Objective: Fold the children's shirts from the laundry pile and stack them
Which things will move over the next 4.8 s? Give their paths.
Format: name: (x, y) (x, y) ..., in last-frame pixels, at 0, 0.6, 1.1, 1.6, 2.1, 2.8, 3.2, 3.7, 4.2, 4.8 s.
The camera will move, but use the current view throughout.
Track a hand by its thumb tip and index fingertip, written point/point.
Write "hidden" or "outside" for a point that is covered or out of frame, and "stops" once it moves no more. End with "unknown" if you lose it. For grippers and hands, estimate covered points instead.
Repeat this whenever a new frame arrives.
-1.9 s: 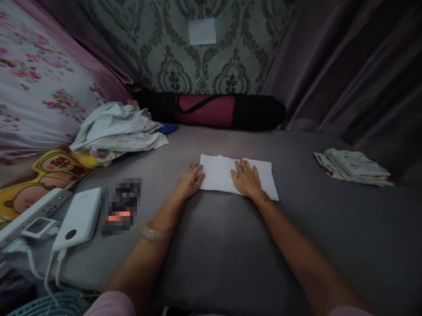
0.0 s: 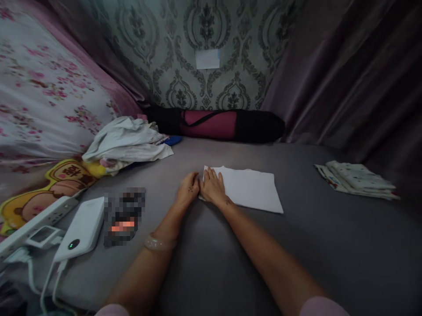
plain white folded shirt: (243, 188) (243, 188) (243, 188) (242, 188) (241, 189) (240, 184) (228, 183) (222, 181) (218, 184) (219, 183)
left hand: (197, 178)/(201, 174) (211, 184)/(210, 177) (214, 185)/(215, 178) (229, 178)/(232, 172) (236, 178)/(236, 174) (239, 181)/(236, 172) unknown
right hand: (201, 179)/(205, 170) (277, 177)/(285, 175) (278, 183)/(279, 190) (269, 187)/(272, 192) (270, 185)/(270, 189) (260, 172)/(261, 169) (228, 167)/(230, 162) (210, 175)/(213, 169) (221, 166)/(219, 163) (216, 177)/(222, 168)

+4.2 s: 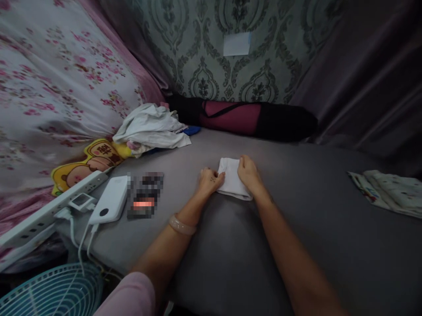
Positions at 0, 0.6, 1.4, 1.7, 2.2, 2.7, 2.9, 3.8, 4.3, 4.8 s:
plain white folded shirt: (233, 178) (234, 178) (238, 179) (235, 179) (240, 180) (247, 178) (244, 165) (250, 179) (257, 181) (257, 181)
left hand: (222, 173)/(219, 179) (220, 174)/(218, 174) (211, 168)/(212, 169) (219, 170)/(215, 175) (228, 176)/(222, 179) (236, 167)/(229, 165) (236, 152)/(230, 150) (256, 177)/(251, 167) (261, 171)/(255, 160) (264, 175)/(254, 165)
right hand: (239, 160)/(236, 158) (232, 171)/(239, 162) (216, 172)/(221, 162) (241, 163)/(235, 158) (286, 175)/(277, 175) (290, 177)/(282, 177) (292, 177)/(283, 177) (278, 173)/(269, 175) (287, 173)/(276, 174) (289, 172)/(276, 174)

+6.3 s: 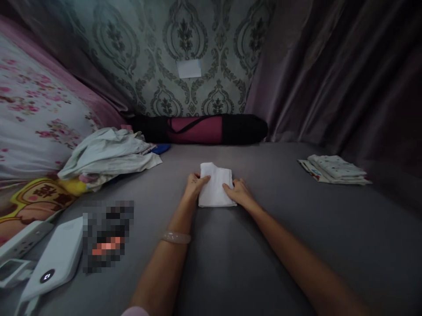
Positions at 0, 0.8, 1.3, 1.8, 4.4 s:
plain white folded shirt: (216, 186) (258, 184) (336, 166) (378, 157) hidden
left hand: (211, 176)/(204, 176) (228, 174)/(226, 167) (223, 179)/(222, 179) (222, 184)/(219, 183) (220, 182)/(217, 181)
right hand: (224, 185)/(231, 186) (243, 183)/(241, 184) unknown

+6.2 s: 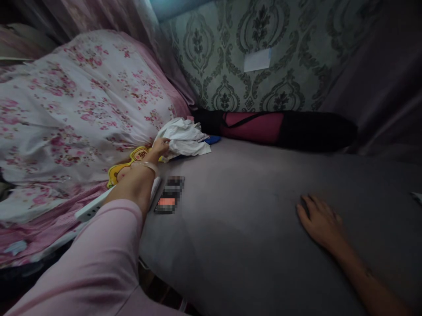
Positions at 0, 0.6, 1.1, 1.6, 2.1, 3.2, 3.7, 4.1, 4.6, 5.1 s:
white baby shirt with bear print: (184, 137) (205, 128) (259, 199) (246, 198) (276, 204) (281, 206) (281, 207) (300, 206) (340, 197) (371, 136)
left hand: (169, 147)/(171, 143) (202, 99)/(207, 101) (250, 170)/(250, 166) unknown
right hand: (300, 206)/(302, 198) (298, 205)/(301, 198) (313, 203)/(305, 195) (262, 212)/(256, 193) (350, 206)/(347, 203) (318, 209)/(309, 202) (326, 212)/(320, 210) (352, 205)/(346, 204) outside/(418, 174) outside

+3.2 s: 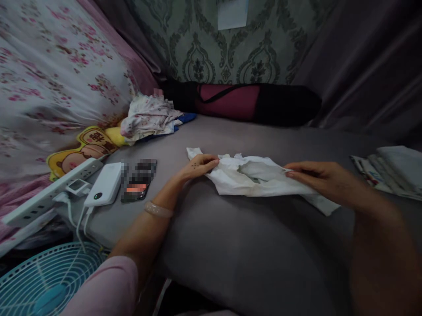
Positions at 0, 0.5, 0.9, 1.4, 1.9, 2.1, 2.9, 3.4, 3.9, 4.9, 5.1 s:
white baby shirt with bear print: (254, 177) (255, 178) (269, 173) (298, 158) (333, 93) (307, 113) (336, 76) (312, 89) (304, 101) (306, 102) (307, 112)
left hand: (221, 162)/(220, 167) (226, 166)/(220, 162) (234, 157)/(238, 149) (263, 107)/(263, 111) outside/(281, 14) (303, 53)/(282, 65) (279, 36)/(267, 53) (282, 43)/(275, 52) unknown
right hand: (286, 175)/(279, 171) (292, 178)/(288, 176) (315, 167)/(310, 168) (421, 124)/(374, 131) outside (377, 55)/(362, 75) outside/(395, 71) (398, 49)/(372, 67) (396, 61)/(385, 74) outside/(397, 24) outside

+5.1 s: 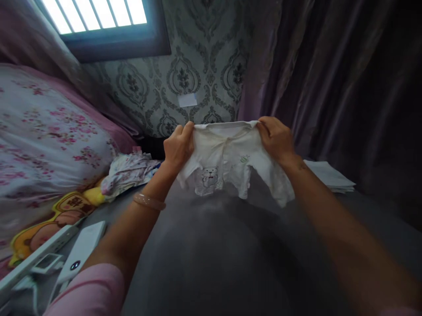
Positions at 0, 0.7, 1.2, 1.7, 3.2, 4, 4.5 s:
white baby shirt with bear print: (228, 160) (225, 221) (224, 221) (224, 210) (222, 204) stops
left hand: (191, 132)/(194, 126) (187, 170)/(187, 171) (200, 185)/(199, 186) (203, 177)/(201, 179) (242, 187)/(239, 180) (244, 184)/(238, 178) (237, 178)/(236, 177)
right hand: (259, 125)/(255, 124) (246, 165)/(250, 169) (238, 182)/(240, 185) (236, 178)/(238, 179) (258, 189)/(260, 191) (282, 185)/(280, 188) (285, 185)/(291, 187)

